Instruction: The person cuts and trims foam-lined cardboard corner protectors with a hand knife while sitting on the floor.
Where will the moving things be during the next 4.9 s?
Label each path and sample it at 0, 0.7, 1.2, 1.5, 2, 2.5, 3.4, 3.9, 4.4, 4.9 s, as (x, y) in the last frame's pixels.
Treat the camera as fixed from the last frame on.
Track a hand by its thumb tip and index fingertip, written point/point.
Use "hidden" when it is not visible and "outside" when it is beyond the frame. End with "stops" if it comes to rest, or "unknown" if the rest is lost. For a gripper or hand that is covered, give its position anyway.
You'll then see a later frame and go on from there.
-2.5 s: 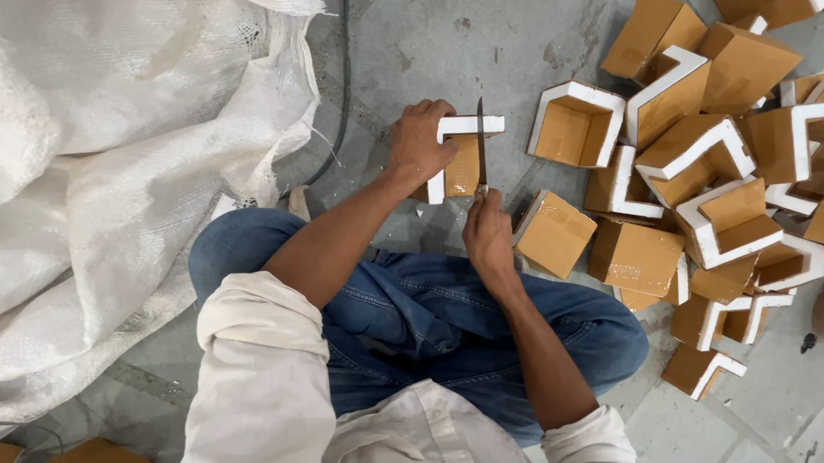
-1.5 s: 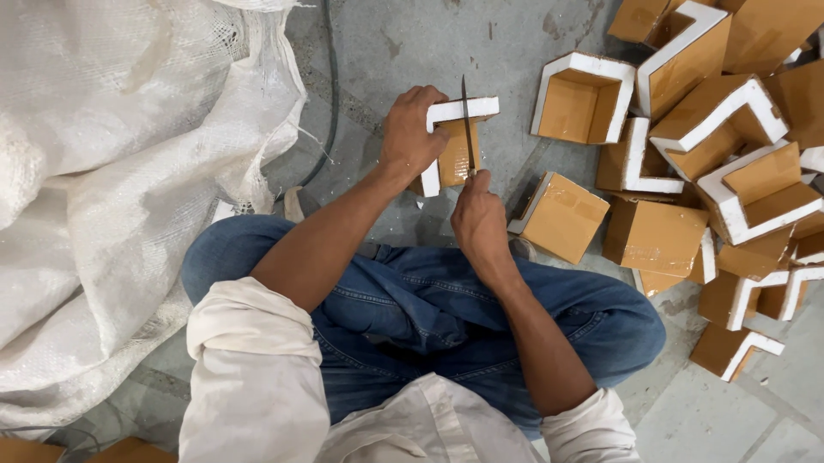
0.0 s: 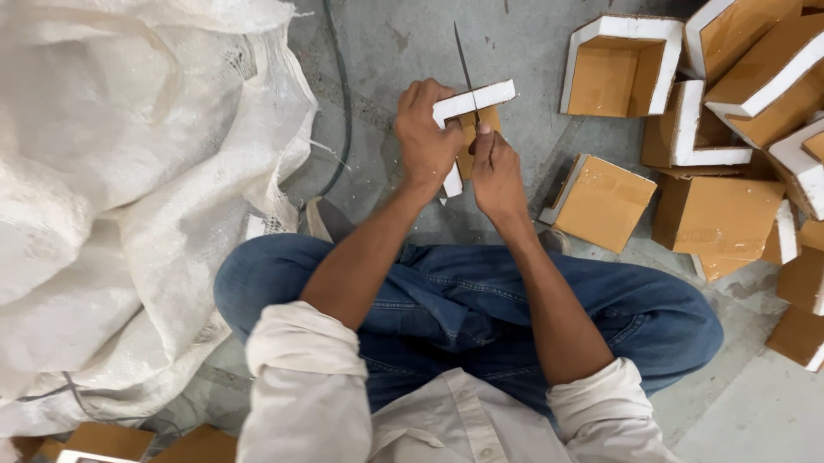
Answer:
hand knife with worn handle: (472, 100) (470, 95) (474, 133) (464, 123) (466, 156) (497, 182) (482, 163) (479, 157) stops
foam-lined cardboard corner protector: (463, 131) (466, 120) (469, 122) (467, 130) (466, 132) (455, 101) (442, 87) (439, 84) stops
left hand: (447, 119)/(449, 99) (449, 112)/(453, 95) (442, 109)/(446, 93) (443, 110)/(446, 96) (439, 111)/(442, 95) (430, 72)/(427, 47) (445, 143)/(446, 120) (434, 121)/(439, 118) (418, 132)/(421, 49) (424, 123)/(434, 112)
right hand: (486, 125)/(476, 151) (482, 113)/(467, 143) (481, 149)/(474, 162) (467, 141)/(464, 147) (470, 171)/(472, 178) (511, 200)/(499, 238) (491, 181)/(483, 202) (488, 179)/(483, 201) stops

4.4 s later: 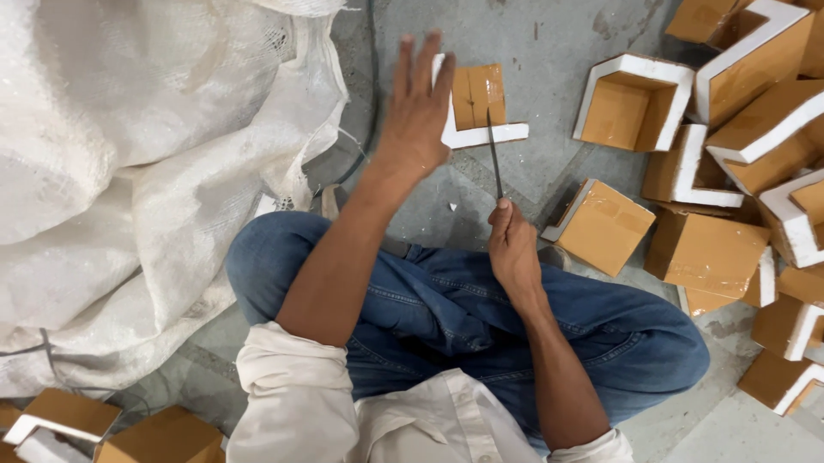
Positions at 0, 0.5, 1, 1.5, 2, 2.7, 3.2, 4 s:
hand knife with worn handle: (498, 180) (494, 181) (485, 152) (486, 149) (491, 171) (486, 176) (480, 162) (529, 235)
foam-lined cardboard corner protector: (472, 103) (466, 103) (464, 98) (466, 103) (471, 107) (474, 105) (465, 105) (433, 46)
narrow L-shaped foam and cardboard strip: hidden hidden hidden hidden hidden hidden (501, 113) (482, 37)
left hand: (440, 149)/(452, 71) (446, 141)/(457, 131) (453, 128)/(458, 119) (455, 130)/(456, 125) (459, 130)/(459, 134) (451, 140)/(461, 126) (464, 134)/(466, 130) (463, 103)/(448, 64)
right hand: (504, 201)/(496, 220) (501, 200)/(493, 223) (490, 167)/(483, 192) (482, 156)/(474, 171) (486, 182)/(477, 199) (483, 185)/(474, 199) (475, 156)/(467, 170) (516, 227)/(525, 244)

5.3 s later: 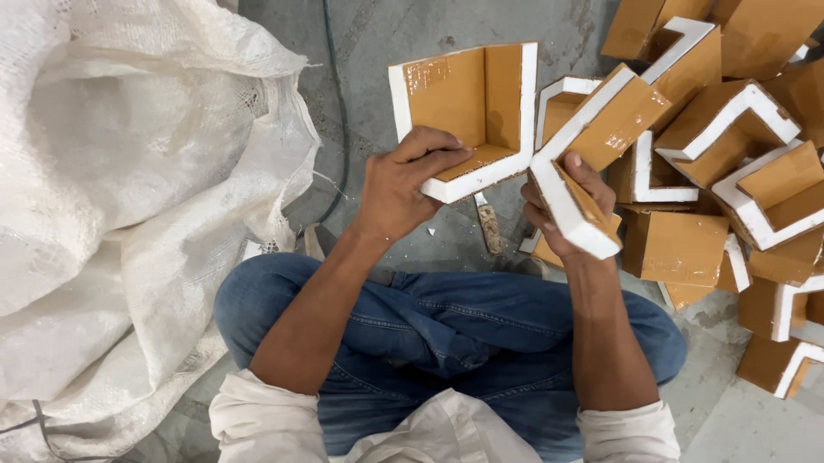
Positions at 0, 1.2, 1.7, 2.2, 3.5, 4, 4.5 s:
foam-lined cardboard corner protector: (466, 118) (456, 137) (469, 146) (541, 214) hidden hidden hidden
narrow L-shaped foam and cardboard strip: (590, 157) (512, 200) outside hidden hidden hidden hidden
left hand: (443, 185)/(465, 150) (455, 190)/(464, 166) (474, 198)/(474, 173) (511, 258)/(513, 226) (467, 295)/(473, 260) (448, 318)/(450, 291) (466, 258)/(468, 214)
right hand: (577, 156)/(547, 164) (519, 194)/(528, 179) outside (683, 382)/(725, 366) unknown

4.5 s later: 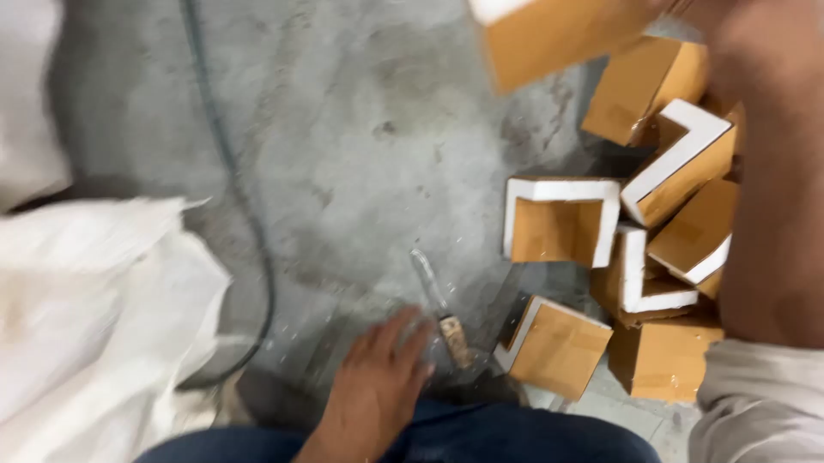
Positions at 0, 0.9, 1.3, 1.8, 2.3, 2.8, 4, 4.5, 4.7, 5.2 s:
hand knife with worn handle: (442, 310) (455, 239) (444, 271) (398, 267) (390, 277) (385, 289) (401, 264) (396, 280) (383, 285) (370, 272)
foam-lined cardboard corner protector: (560, 32) (359, 205) (351, 213) (348, 213) (346, 214) (346, 213) (351, 205) (346, 208) (337, 212) (339, 212)
left hand: (425, 374)/(423, 323) (360, 252)/(348, 204) (357, 254)/(327, 196) (355, 253)/(320, 197) (348, 252)/(306, 188) (350, 253)/(307, 186) (363, 259)/(360, 231) (352, 250)/(359, 222) (350, 258)/(349, 235) (346, 258)/(347, 236)
right hand: (626, 29)/(633, 8) (455, 274)/(482, 249) (436, 293)/(448, 275) (415, 294)/(414, 282) (402, 297)/(412, 284) (399, 302)/(407, 297) (416, 266)/(427, 273) (408, 282)/(416, 283) (396, 291)/(404, 299) (383, 277)/(391, 287)

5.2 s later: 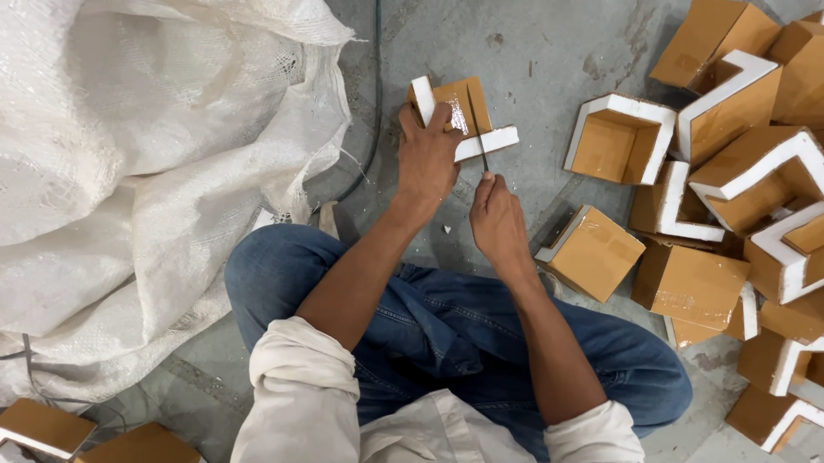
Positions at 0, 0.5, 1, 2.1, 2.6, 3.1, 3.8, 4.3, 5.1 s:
hand knife with worn handle: (483, 157) (489, 186) (487, 176) (478, 187) (477, 189) (476, 185) (473, 185) (468, 172) (478, 185)
left hand: (449, 163)/(458, 142) (457, 159)/(457, 149) (453, 165)/(456, 149) (449, 162)/(455, 150) (450, 165)/(453, 154) (451, 164)/(452, 152) (448, 167)/(450, 154) (456, 166)/(455, 151) (465, 179)/(462, 153)
right hand: (486, 174)/(484, 194) (493, 201)/(490, 220) (489, 190)/(485, 210) (482, 203)/(472, 215) (487, 199)/(471, 221) (480, 197)/(471, 214) (481, 192)/(466, 213) (464, 181)/(460, 182) (483, 187)/(471, 201)

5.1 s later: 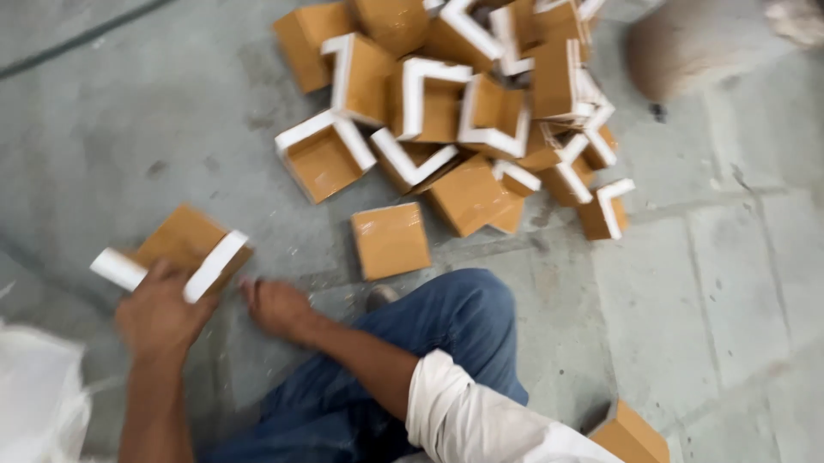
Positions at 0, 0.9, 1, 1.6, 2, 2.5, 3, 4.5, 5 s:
hand knife with worn handle: (245, 283) (284, 295) (291, 266) (244, 281) (220, 281) (195, 269) (188, 257) (207, 258) (243, 280)
foam-lined cardboard corner protector: (178, 255) (170, 236) (195, 231) (199, 285) (201, 272) (197, 279) (190, 286) (204, 279) (211, 279)
left hand: (217, 295)/(197, 279) (201, 266)/(192, 252) (226, 276)/(213, 258) (180, 289)/(121, 263) (183, 279)/(141, 257) (179, 285)/(146, 264) (177, 283)/(143, 266) (185, 282)/(166, 254) (187, 285)/(174, 256)
right hand: (245, 284)/(256, 297) (296, 300)/(318, 328) (304, 276)/(315, 308) (255, 292)/(272, 311) (229, 295)/(246, 309) (199, 281)/(222, 296) (192, 269)/(213, 281) (211, 266)/(226, 279) (245, 289)/(263, 303)

